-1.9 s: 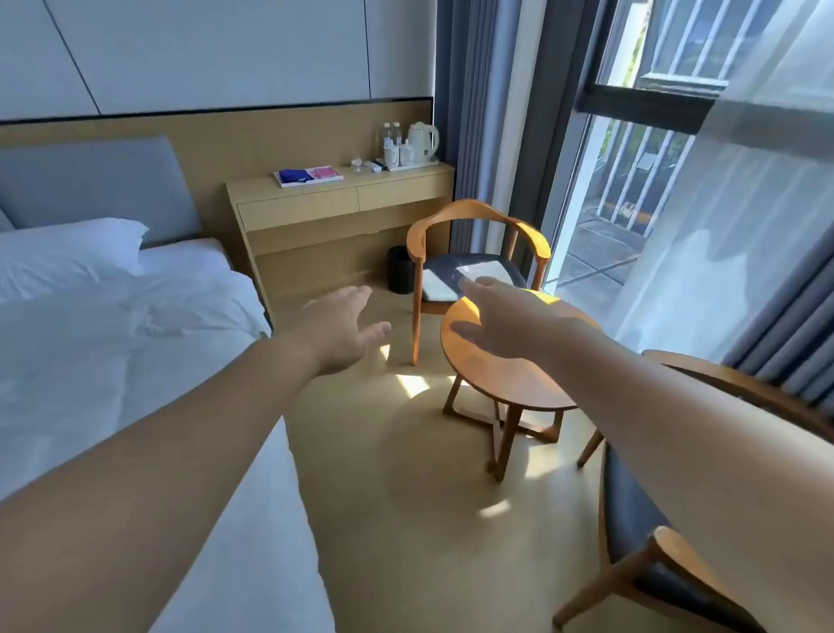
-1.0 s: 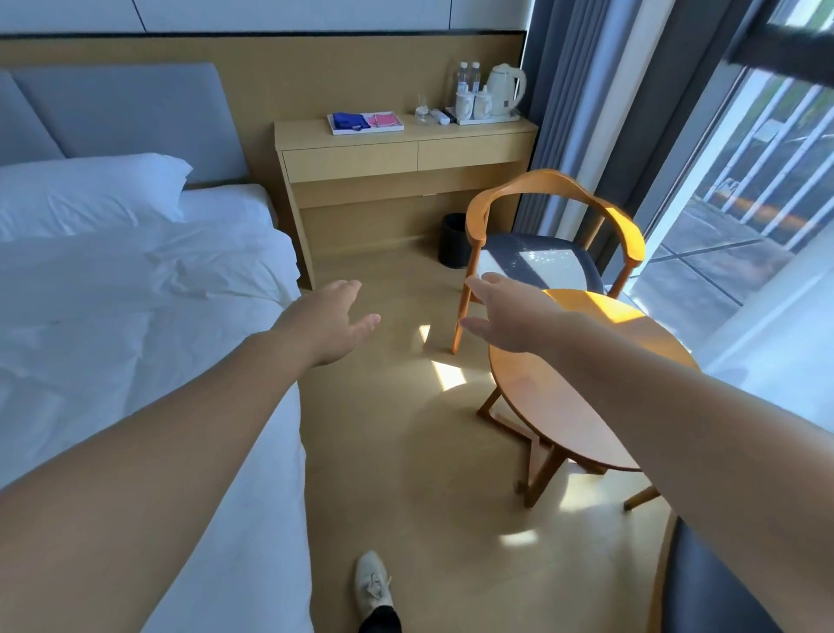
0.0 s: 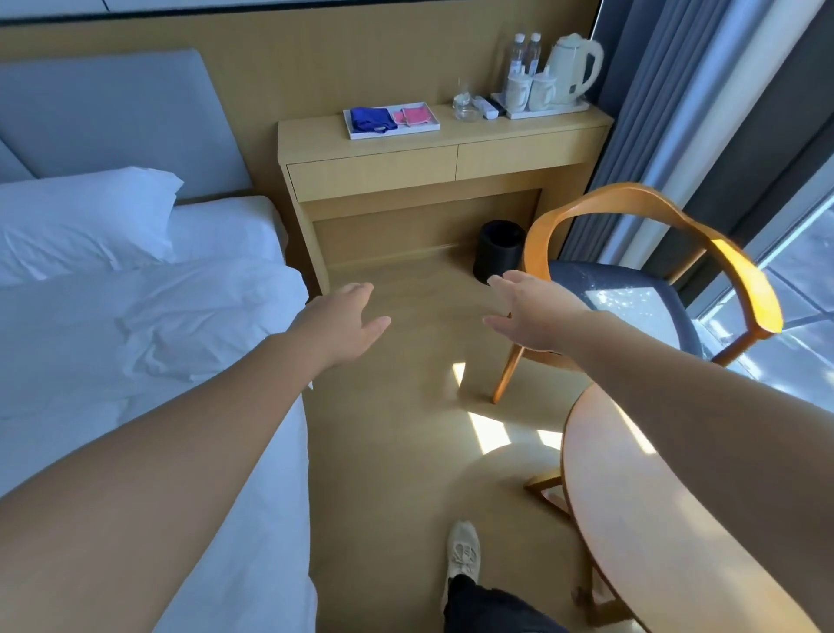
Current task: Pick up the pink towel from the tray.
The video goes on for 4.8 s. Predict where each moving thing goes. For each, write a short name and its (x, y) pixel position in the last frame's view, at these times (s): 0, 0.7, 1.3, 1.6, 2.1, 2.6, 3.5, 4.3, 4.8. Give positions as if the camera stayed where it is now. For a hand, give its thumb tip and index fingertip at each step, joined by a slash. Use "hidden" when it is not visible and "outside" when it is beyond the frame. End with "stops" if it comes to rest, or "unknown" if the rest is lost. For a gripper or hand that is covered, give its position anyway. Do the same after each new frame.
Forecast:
pink towel: (413, 116) (413, 116) (413, 116) (413, 116) (413, 116) (413, 116) (410, 113) (409, 56) (407, 63)
left hand: (386, 317)/(367, 281) (372, 208)/(356, 194) (355, 147)/(345, 136) (365, 131)/(357, 123) (384, 103)/(374, 98) (384, 97)/(376, 96) (381, 94)/(376, 91) (414, 69)/(403, 43) (398, 59)/(404, 57)
right hand: (480, 318)/(487, 283) (441, 205)/(445, 185) (406, 149)/(413, 138) (411, 134)/(420, 125) (422, 108)/(425, 102) (414, 105)/(417, 100) (403, 116)/(402, 109) (409, 60)/(406, 59) (409, 68)/(404, 57)

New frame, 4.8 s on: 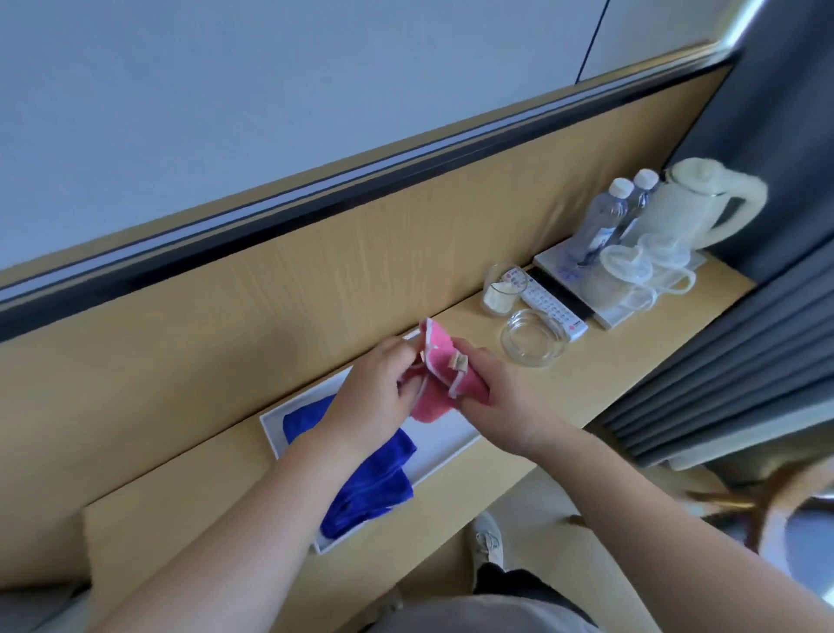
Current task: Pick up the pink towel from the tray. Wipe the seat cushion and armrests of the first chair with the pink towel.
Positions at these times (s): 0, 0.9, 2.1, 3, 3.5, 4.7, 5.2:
pink towel: (443, 372) outside outside outside outside (720, 537) (732, 618)
left hand: (417, 371)/(432, 358) outside outside outside (815, 609)/(790, 564) (803, 613)/(778, 567) (813, 615)/(780, 567)
right hand: (463, 398)/(434, 360) outside outside outside outside (710, 547)/(698, 527) outside/(712, 595)

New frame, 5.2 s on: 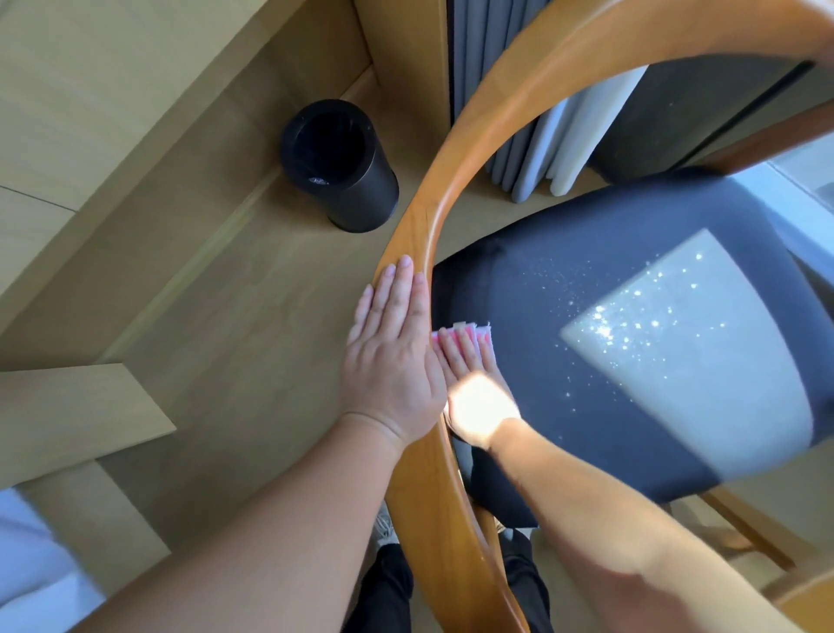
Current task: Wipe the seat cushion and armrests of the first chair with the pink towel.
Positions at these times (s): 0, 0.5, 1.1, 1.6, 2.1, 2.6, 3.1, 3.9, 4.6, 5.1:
pink towel: (464, 348) (475, 310) (490, 264) (496, 326) (503, 390) (512, 386) (545, 479) (504, 279) (528, 322) (546, 352)
left hand: (426, 327)/(416, 268) (421, 334)/(412, 266) (425, 340)/(417, 271) (449, 355)/(455, 301) (455, 378)/(430, 396) (463, 409)/(434, 409) (471, 411)/(440, 402) (470, 398)/(445, 403) (457, 388)/(434, 395) (457, 383)/(437, 395)
right hand: (435, 375)/(441, 328) (449, 326)/(456, 286) (469, 278)/(476, 251) unknown

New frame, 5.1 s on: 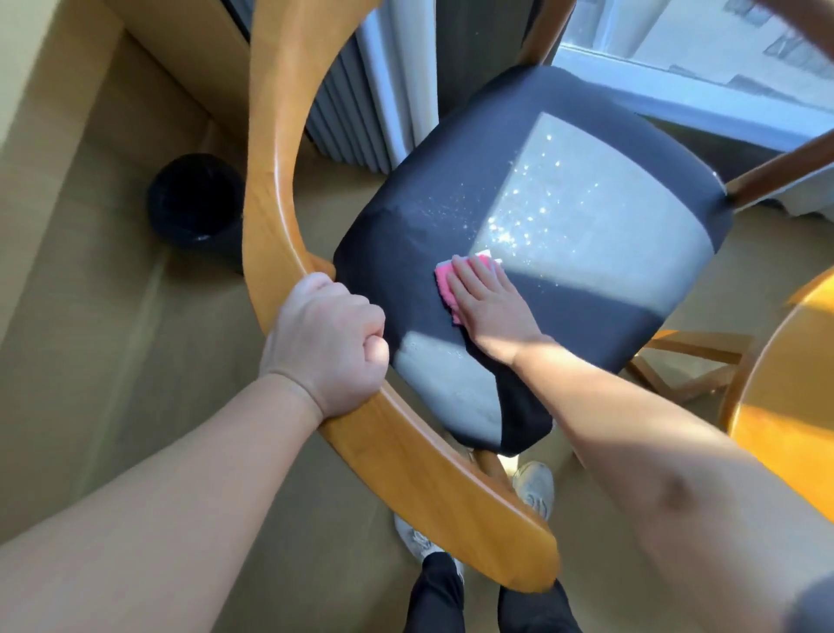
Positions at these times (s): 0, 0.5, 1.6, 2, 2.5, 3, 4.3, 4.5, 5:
pink towel: (467, 283) (386, 202) (583, 353) (452, 231) (409, 184) (567, 276) (618, 314) (608, 277) (589, 131)
left hand: (370, 330)/(357, 351) (367, 323)/(355, 347) (373, 331)/(360, 352) (376, 327)/(362, 354) (363, 324)/(354, 348) (364, 326)/(358, 348) (381, 330)/(371, 352) (359, 278)/(352, 297) outside
right hand: (457, 317)/(454, 277) (377, 228)/(376, 195) (566, 376)/(570, 347) (434, 252)/(439, 212) (394, 197)/(401, 173) (553, 298)/(556, 273) (626, 305)/(612, 331) (625, 255)/(595, 300) (607, 103)/(570, 166)

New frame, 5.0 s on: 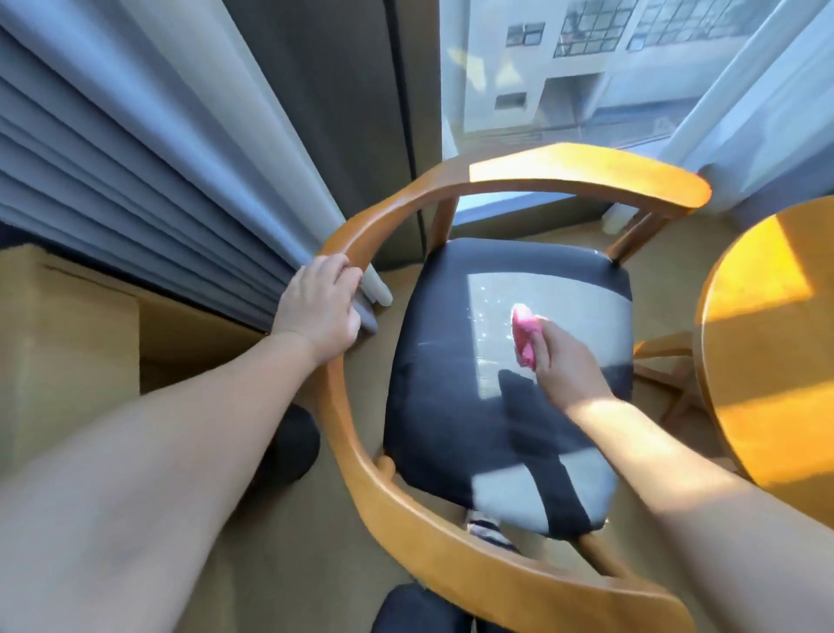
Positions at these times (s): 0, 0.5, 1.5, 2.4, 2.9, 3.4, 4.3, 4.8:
pink towel: (526, 335) (445, 299) (450, 251) (448, 348) (478, 268) (492, 265) (510, 334) (524, 246)
left hand: (349, 303)/(351, 275) (397, 217)/(397, 199) (447, 189)/(430, 183) (478, 184)/(465, 154) (478, 184)/(467, 152) (480, 183)/(470, 151) (521, 180)/(513, 136) (520, 181)/(513, 139)
right hand: (529, 322)/(527, 355) (445, 310)/(446, 312) (431, 259)/(432, 255) (444, 364)/(433, 339) (470, 271)/(470, 259) (476, 274)/(481, 252) (503, 342)/(501, 315) (510, 242)/(512, 237)

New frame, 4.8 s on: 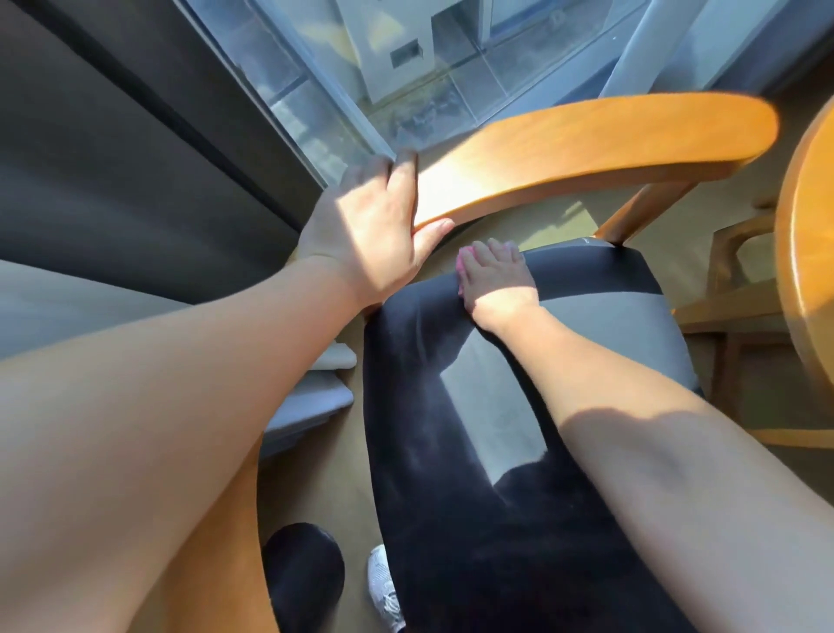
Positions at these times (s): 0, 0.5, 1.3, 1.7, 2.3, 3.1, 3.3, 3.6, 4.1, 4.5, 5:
pink towel: (486, 268) (538, 361) (564, 388) (531, 256) (575, 348) (605, 324) (590, 268) (593, 266) (700, 417) (676, 343) (652, 286)
left hand: (444, 212)/(404, 145) (451, 210)/(412, 141) (558, 181)/(515, 109) (560, 182)/(516, 101) (555, 179)/(524, 94) (618, 169)/(618, 93) (618, 170)/(618, 93) (617, 169)/(621, 93) (634, 180)/(661, 103) (621, 205)/(669, 115) (628, 202)/(676, 112)
right hand: (465, 272)/(465, 260) (531, 387)/(519, 352) (563, 412)/(541, 374) (517, 268)/(513, 232) (590, 369)/(552, 342) (618, 362)/(590, 315) (588, 288)/(567, 262) (598, 289)/(572, 253) (715, 446)/(703, 383) (673, 344)/(652, 324) (647, 302)/(639, 302)

